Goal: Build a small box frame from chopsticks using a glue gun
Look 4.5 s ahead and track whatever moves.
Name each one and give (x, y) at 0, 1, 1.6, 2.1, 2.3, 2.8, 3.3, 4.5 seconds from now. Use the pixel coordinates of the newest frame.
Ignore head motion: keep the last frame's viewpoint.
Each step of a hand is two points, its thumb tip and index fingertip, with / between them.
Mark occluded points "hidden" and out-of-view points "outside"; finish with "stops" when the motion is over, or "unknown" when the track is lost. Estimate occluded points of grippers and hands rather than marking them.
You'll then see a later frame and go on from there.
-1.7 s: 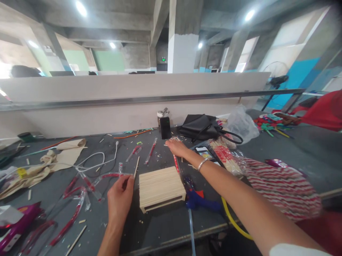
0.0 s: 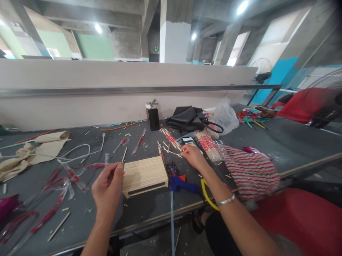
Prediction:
short chopstick piece: (181, 152) (174, 183) (176, 182) (178, 188) (177, 185) (176, 180) (179, 174) hidden
right hand: (183, 153)/(180, 151) (175, 183)/(170, 176) (177, 180)/(175, 177) (175, 182)/(174, 185) (175, 179)/(177, 184) (176, 181)/(173, 181) (178, 170)/(179, 174) (177, 179)/(169, 167)

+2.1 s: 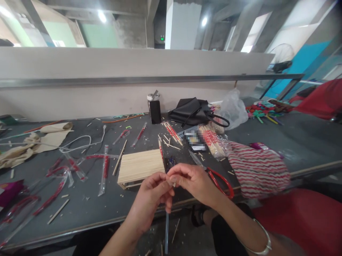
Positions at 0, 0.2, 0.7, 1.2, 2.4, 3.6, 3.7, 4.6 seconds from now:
short chopstick piece: (173, 183) (172, 179) (171, 174) (175, 168) hidden hidden hidden hidden
left hand: (175, 179)/(174, 185) (176, 180)/(174, 190) (174, 178)/(173, 188) (175, 180)/(173, 190) (118, 163)/(116, 161) (114, 169)/(117, 162) stops
right hand: (170, 176)/(170, 179) (170, 173)/(172, 178) (171, 175)/(169, 175) (175, 164)/(175, 168) (174, 173)/(167, 161) (161, 168)/(150, 159) (162, 168)/(150, 159) (167, 173)/(154, 160)

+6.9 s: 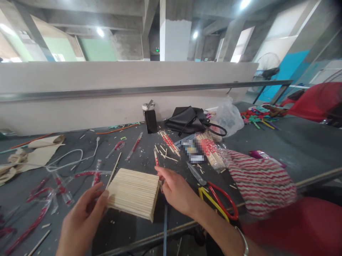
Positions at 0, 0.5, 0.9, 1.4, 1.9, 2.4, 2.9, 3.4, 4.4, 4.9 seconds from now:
chopstick box frame: (134, 193) (134, 194) (134, 195) (133, 195) (122, 190) (131, 192) (131, 192) (132, 187) stops
right hand: (166, 183)/(154, 169) (162, 194)/(151, 180) (160, 196)/(151, 185) (159, 199)/(150, 186) (159, 203)/(151, 194) (155, 207)/(149, 202) (153, 207)/(151, 212) (156, 194)/(154, 198) (165, 184)/(163, 187) (162, 183)/(157, 182)

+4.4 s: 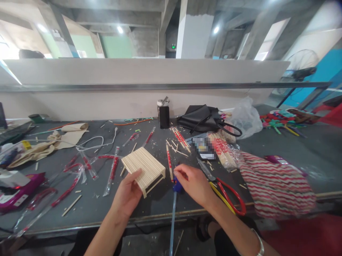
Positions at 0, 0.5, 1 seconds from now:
right hand: (176, 172)/(174, 175) (174, 171)/(169, 170) (169, 168)/(164, 169)

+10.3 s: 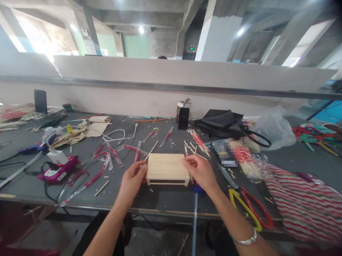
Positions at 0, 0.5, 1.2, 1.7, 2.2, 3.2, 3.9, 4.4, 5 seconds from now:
chopstick box frame: (168, 169) (168, 168) (169, 168) (169, 159) (180, 161) (182, 161) (185, 167) (191, 167) (189, 168)
left hand: (149, 165)/(148, 163) (150, 165)/(150, 163) (155, 165)/(152, 162) (154, 163)/(155, 157) (164, 161)/(168, 153) (168, 161)/(172, 158) (170, 163)/(172, 156) (175, 173)/(171, 165) (175, 184)/(182, 179)
right hand: (184, 160)/(185, 161) (192, 151)/(192, 158) (195, 152)/(196, 160) (199, 165)/(194, 165) (213, 175)/(209, 165) (238, 167)/(233, 167) (224, 172)/(218, 175) (231, 167)/(223, 160) (222, 162)/(220, 165)

